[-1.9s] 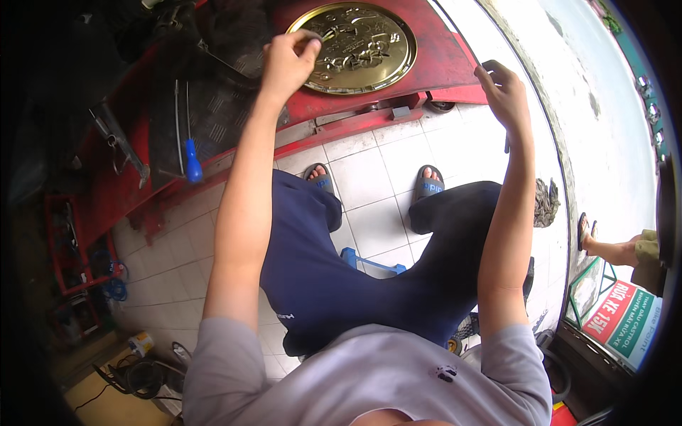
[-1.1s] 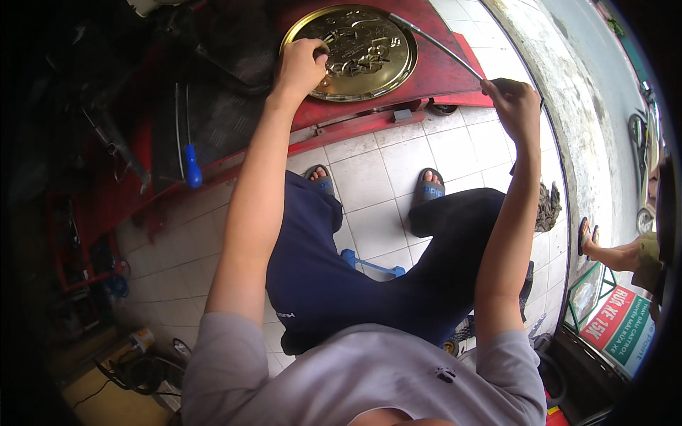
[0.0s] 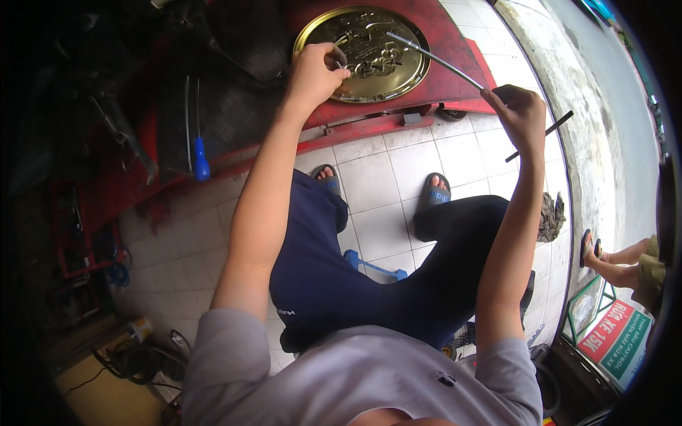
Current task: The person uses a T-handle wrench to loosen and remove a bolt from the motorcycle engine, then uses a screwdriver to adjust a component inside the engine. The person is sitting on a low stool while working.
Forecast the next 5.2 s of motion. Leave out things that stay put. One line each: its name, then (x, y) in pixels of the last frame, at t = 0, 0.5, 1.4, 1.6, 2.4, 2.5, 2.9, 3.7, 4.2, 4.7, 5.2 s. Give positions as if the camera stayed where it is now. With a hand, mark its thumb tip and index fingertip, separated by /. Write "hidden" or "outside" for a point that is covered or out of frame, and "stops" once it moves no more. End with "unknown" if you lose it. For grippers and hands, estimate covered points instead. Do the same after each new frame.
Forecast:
T-handle wrench: (471, 81) (456, 84) (379, 82) (371, 76) (360, 44) (358, 41) (357, 25) (354, 36) (356, 34) (360, 36) (350, 37)
small steel bolt: (341, 66) (343, 41) (318, 1) outside outside hidden hidden hidden hidden hidden hidden
left hand: (347, 74)/(341, 63) (353, 43)/(347, 35) (325, 9)/(322, 10) (332, 0)/outside outside outside (332, 5)/outside (333, 17)/(359, 8) (334, 10)/(350, 9) (346, 14)/(360, 14) (371, 64)/(394, 36)
right hand: (483, 92)/(493, 95) (474, 95)/(481, 99) (392, 109)/(397, 119) (378, 95)/(383, 111) (357, 54)/(361, 76) (352, 44)/(354, 68) (359, 13)/(344, 37) (361, 31)/(352, 61) (384, 163)/(357, 125) (404, 139)/(390, 115) (406, 110)/(398, 80)

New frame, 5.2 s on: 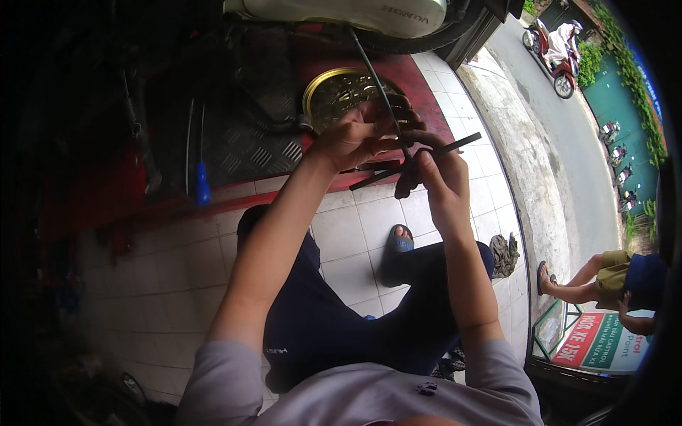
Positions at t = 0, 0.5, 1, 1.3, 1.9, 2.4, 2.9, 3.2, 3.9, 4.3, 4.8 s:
T-handle wrench: (384, 96) (389, 93) (389, 95) (389, 93) (371, 107) (409, 108) (392, 105) (373, 97) (382, 90) (386, 97) (378, 96)
left hand: (394, 119)/(410, 101) (395, 108)/(409, 109) (388, 97)/(402, 104) (391, 97)/(403, 100) (375, 112)/(380, 122) (336, 29)/(330, 26) (330, 35)/(329, 30) (336, 69)/(340, 66) (414, 132)/(415, 124) (377, 136)/(373, 132) (367, 182)/(354, 167)
right hand: (422, 154)/(413, 134) (398, 210)/(391, 163) (410, 206)/(429, 137) (389, 218)/(393, 155) (424, 136)/(371, 133) (410, 130)/(410, 137) (405, 132)/(393, 140) (384, 118)/(372, 127) (374, 111)/(362, 125) (382, 101)/(368, 108) (383, 97)/(369, 98)

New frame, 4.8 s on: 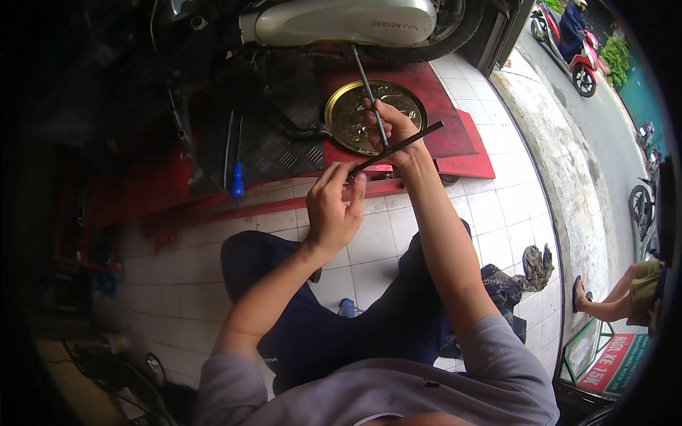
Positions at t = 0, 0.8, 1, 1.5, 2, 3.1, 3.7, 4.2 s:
T-handle wrench: (372, 101) (387, 89) (409, 86) (367, 100) (358, 99) (426, 106) (444, 109) (414, 103)
small steel bolt: hidden hidden hidden hidden hidden hidden (377, 119) (376, 141)
left hand: (364, 176)/(355, 164) (412, 209)/(399, 148) (384, 184)/(337, 132) (387, 198)/(356, 152) (394, 204)/(373, 154) (344, 48)/(351, 47) (373, 128)/(368, 124) (316, 60)/(323, 58)
right hand: (379, 102)/(368, 104) (373, 89)/(357, 89) (366, 89)/(351, 88) (369, 91)/(354, 90) (370, 84)/(354, 82) (409, 96)/(397, 96) (428, 94)/(418, 91) (409, 97)/(401, 96)

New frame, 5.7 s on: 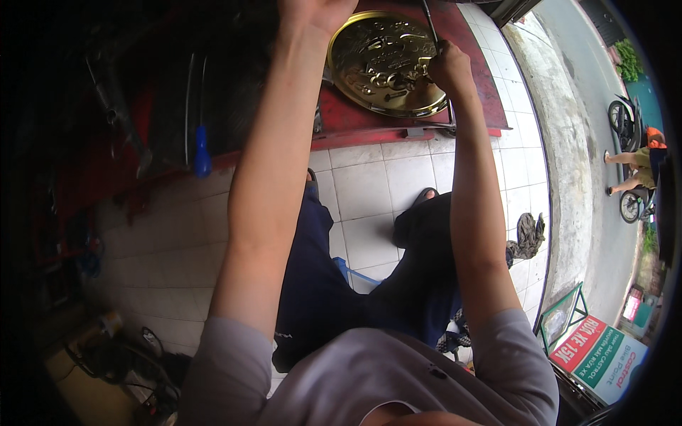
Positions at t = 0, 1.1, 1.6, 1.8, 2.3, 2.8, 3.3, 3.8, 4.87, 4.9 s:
T-handle wrench: (439, 53) (425, 30) (425, 30) (425, 30) (425, 30) (425, 30) (425, 30) (425, 30) (466, 75) (467, 76)
right hand: (429, 59)/(433, 47) (392, 94)/(394, 86) (408, 76)/(408, 69) (418, 20)/(421, 11) outside outside outside outside (446, 94)/(447, 89) (447, 94)/(447, 90)

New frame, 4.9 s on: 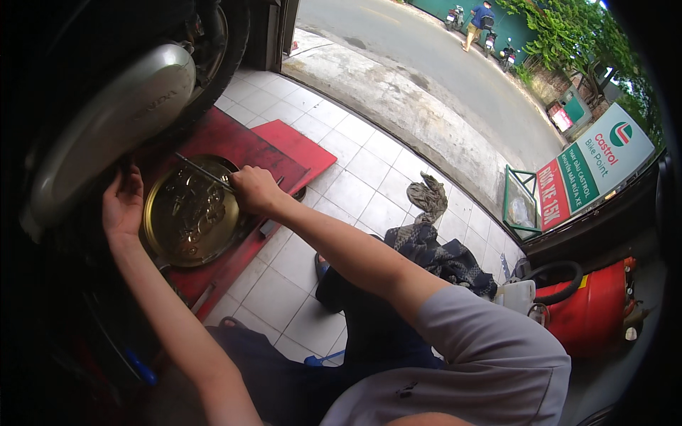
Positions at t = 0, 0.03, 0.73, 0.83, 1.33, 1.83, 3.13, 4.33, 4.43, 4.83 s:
T-handle wrench: (226, 185) (227, 185) (197, 208) (201, 206) (164, 218) (153, 252) (142, 319) (147, 298) (141, 314) (144, 317)
left hand: (121, 168)/(125, 160) (121, 168)/(125, 160) (127, 155)/(131, 153) (128, 155)/(132, 153) (143, 163)/(155, 157) (175, 186)/(186, 175) (166, 217)/(172, 201) (156, 198)/(168, 193) (153, 201)/(165, 195) (147, 201)/(158, 196)
right hand: (245, 194)/(243, 190) (245, 194)/(243, 190) (248, 193)/(255, 190) (255, 191)/(261, 188) (229, 197)/(235, 196) (222, 211)/(229, 212) (299, 310)/(299, 294) (274, 328)/(230, 290) (261, 344)/(216, 299) (257, 342)/(195, 298)

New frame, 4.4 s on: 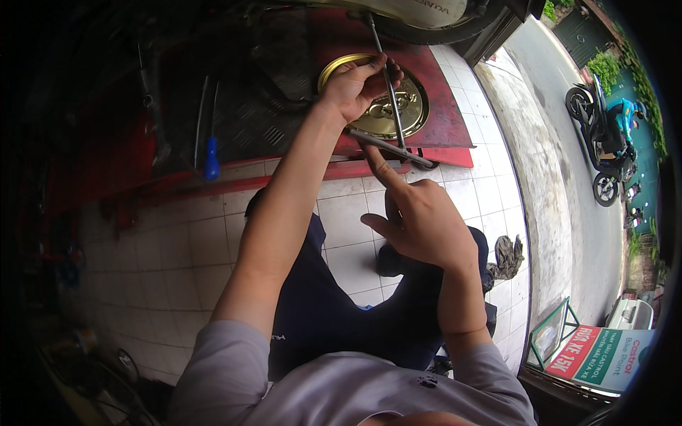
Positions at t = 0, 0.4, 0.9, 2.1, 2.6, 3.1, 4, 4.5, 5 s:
T-handle wrench: (388, 81) (382, 85) (383, 82) (400, 80) (401, 81) (389, 81) (393, 88) (486, 122) (488, 131)
left hand: (380, 57)/(390, 62) (373, 53)/(384, 58) (372, 51)/(382, 57) (384, 68)/(398, 68) (387, 63)/(400, 66) (378, 65)/(390, 69) (380, 71)/(393, 73) (351, 111)/(354, 103) (350, 125)/(373, 125)
right hand: (376, 216)/(380, 153) (370, 214)/(372, 134) (373, 202)/(382, 134) (372, 211)/(372, 139) (411, 178)/(444, 124) (392, 144)/(407, 145) (405, 134)/(404, 137) (507, 148)/(491, 139) (506, 152)/(491, 143)

